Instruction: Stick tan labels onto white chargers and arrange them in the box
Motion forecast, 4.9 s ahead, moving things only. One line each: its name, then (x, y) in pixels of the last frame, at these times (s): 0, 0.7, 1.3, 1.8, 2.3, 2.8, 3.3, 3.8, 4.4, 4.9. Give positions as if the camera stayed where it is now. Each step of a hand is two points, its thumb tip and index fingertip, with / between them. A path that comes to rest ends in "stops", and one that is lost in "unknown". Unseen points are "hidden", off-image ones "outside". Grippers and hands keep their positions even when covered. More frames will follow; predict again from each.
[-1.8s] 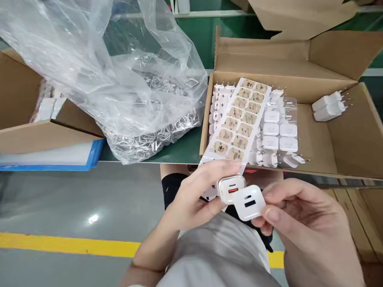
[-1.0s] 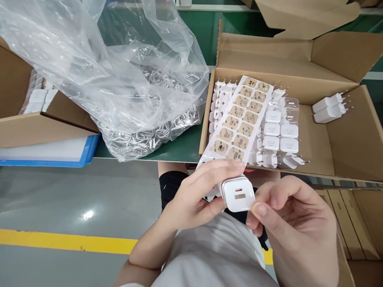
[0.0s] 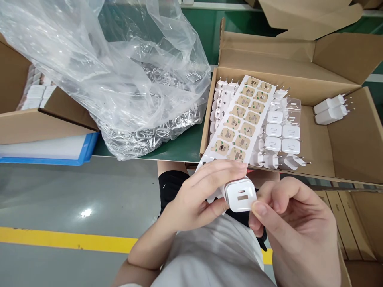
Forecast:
white USB charger: (235, 191) (234, 194) (237, 199) (236, 199) (236, 198) (237, 198) stops
white faceplate with port cutouts: (242, 195) (238, 198) (241, 205) (241, 205) (241, 203) (241, 203) stops
right hand: (249, 200)/(278, 220) (246, 202)/(279, 221) (253, 206)/(288, 229) (253, 208)/(287, 229) (253, 201)/(288, 228) (251, 202)/(286, 228) (249, 205)/(286, 225) (247, 203)/(283, 223) (247, 198)/(283, 218) (247, 203)/(282, 219)

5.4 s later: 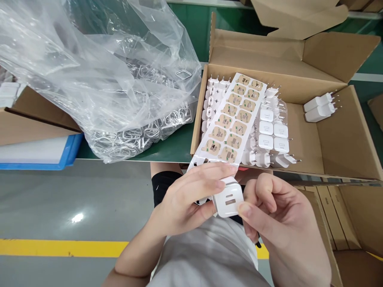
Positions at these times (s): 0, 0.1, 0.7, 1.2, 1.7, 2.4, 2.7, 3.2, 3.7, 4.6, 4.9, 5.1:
white USB charger: (227, 195) (227, 195) (226, 195) (216, 196) (224, 197) (223, 195) (223, 196) (222, 196) (222, 196) (226, 199) (227, 201) (229, 200)
white faceplate with port cutouts: (229, 200) (230, 200) (227, 201) (221, 205) (225, 204) (224, 202) (225, 203) (224, 203) (224, 202) (226, 202) (227, 202) (230, 201)
left hand: (225, 214)/(229, 190) (224, 212)/(229, 186) (222, 210)/(230, 196) (217, 201)/(226, 206) (223, 219)/(229, 195) (224, 219)/(225, 192) (223, 220)/(223, 194) (221, 215)/(222, 192) (221, 215)/(223, 194) (223, 217)/(233, 201) (229, 223)/(230, 195) (230, 220)/(234, 190)
right hand: (235, 200)/(271, 217) (235, 200)/(271, 217) (227, 216)/(266, 217) (227, 222)/(264, 217) (225, 218)/(267, 219) (223, 210)/(267, 219) (227, 204)/(268, 219) (223, 213)/(266, 218) (221, 209)/(264, 216) (263, 207)/(277, 217) (227, 226)/(240, 182) (229, 224)/(244, 184)

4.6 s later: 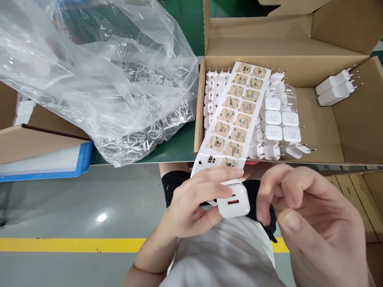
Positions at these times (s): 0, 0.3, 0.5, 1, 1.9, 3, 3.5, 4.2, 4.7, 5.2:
white USB charger: (232, 196) (234, 198) (236, 197) (232, 196) (237, 204) (237, 208) (239, 204) (238, 203) (237, 202) (241, 206)
white faceplate with port cutouts: (233, 200) (234, 200) (237, 198) (232, 193) (241, 217) (237, 219) (240, 211) (239, 209) (239, 209) (244, 212)
left hand: (231, 215)/(239, 198) (238, 220)/(236, 193) (239, 217)/(239, 188) (239, 233)/(226, 197) (247, 243)/(236, 168) (238, 217)/(242, 181) (242, 216)/(242, 177) (229, 201)/(243, 178) (228, 204)/(241, 174) (221, 205)/(241, 173)
right hand: (272, 204)/(290, 213) (237, 224)/(246, 179) (238, 221)/(250, 181) (235, 214)/(247, 189) (243, 216)/(278, 225) (232, 235)/(226, 186) (248, 218)/(226, 176) (235, 223)/(230, 174) (231, 221)/(231, 172) (239, 229)/(232, 178)

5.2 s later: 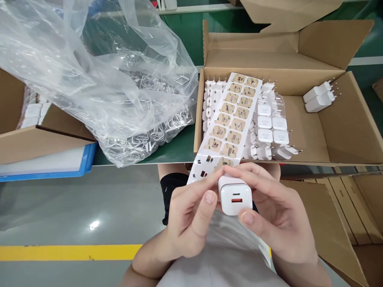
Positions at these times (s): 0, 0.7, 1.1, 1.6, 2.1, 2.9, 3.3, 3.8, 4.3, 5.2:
white USB charger: (235, 195) (229, 199) (220, 199) (225, 196) (230, 199) (240, 191) hidden hidden hidden (243, 167)
white faceplate with port cutouts: (236, 199) (234, 204) (219, 203) (225, 201) (230, 203) (236, 188) hidden hidden (295, 182) hidden
left hand: (217, 194)/(235, 168) (218, 205)/(230, 170) (219, 195)/(237, 177) (226, 197)/(240, 176) (221, 199)/(234, 165) (227, 171)/(230, 208) unknown
right hand: (232, 216)/(227, 172) (230, 221)/(222, 176) (218, 214)/(214, 176) (224, 209)/(217, 181) (231, 195)/(220, 182) (254, 176)/(231, 161) unknown

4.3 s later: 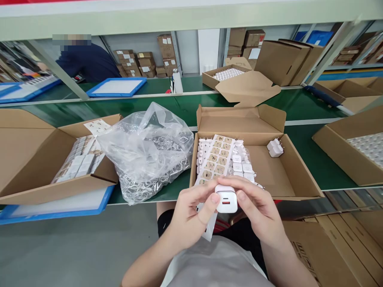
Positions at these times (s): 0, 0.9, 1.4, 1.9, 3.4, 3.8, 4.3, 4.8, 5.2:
white USB charger: (226, 199) (215, 199) (285, 155) (278, 154) hidden (280, 154) stops
sheet of tan labels: (215, 171) (215, 171) hidden hidden (204, 177) (201, 181) (195, 160) (263, 120) (290, 163)
clear sheet of white faceplates: (242, 167) (242, 167) (242, 167) (242, 167) (257, 161) (272, 167) (273, 167) (330, 161) (321, 188)
left hand: (223, 192)/(231, 187) (211, 211)/(211, 191) unknown
right hand: (234, 191)/(220, 183) (225, 199)/(206, 187) (275, 160)/(276, 155) (275, 154)/(274, 150) (256, 155)/(260, 145) (268, 161)/(270, 148) (271, 163)/(270, 148) (328, 155)/(338, 150) (312, 174)/(313, 177)

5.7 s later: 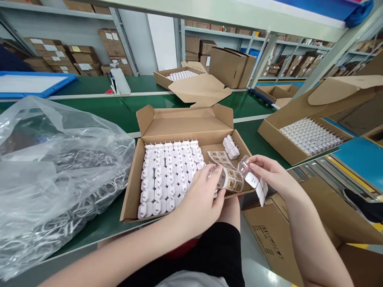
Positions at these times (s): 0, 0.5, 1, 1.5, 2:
sheet of tan labels: (227, 174) (213, 179) stops
clear sheet of white faceplates: (254, 179) (185, 247) (149, 190) (143, 190) (148, 192)
white USB charger: (205, 179) (205, 179) (209, 178) (211, 172) outside
left hand: (220, 191)/(223, 176) (179, 238)/(185, 225) (146, 185)/(148, 179) (139, 194)/(133, 176) outside/(162, 266)
right hand: (247, 163)/(248, 166) (195, 199)/(197, 192) (206, 182)/(213, 180) (208, 175)/(216, 171) outside/(153, 284)

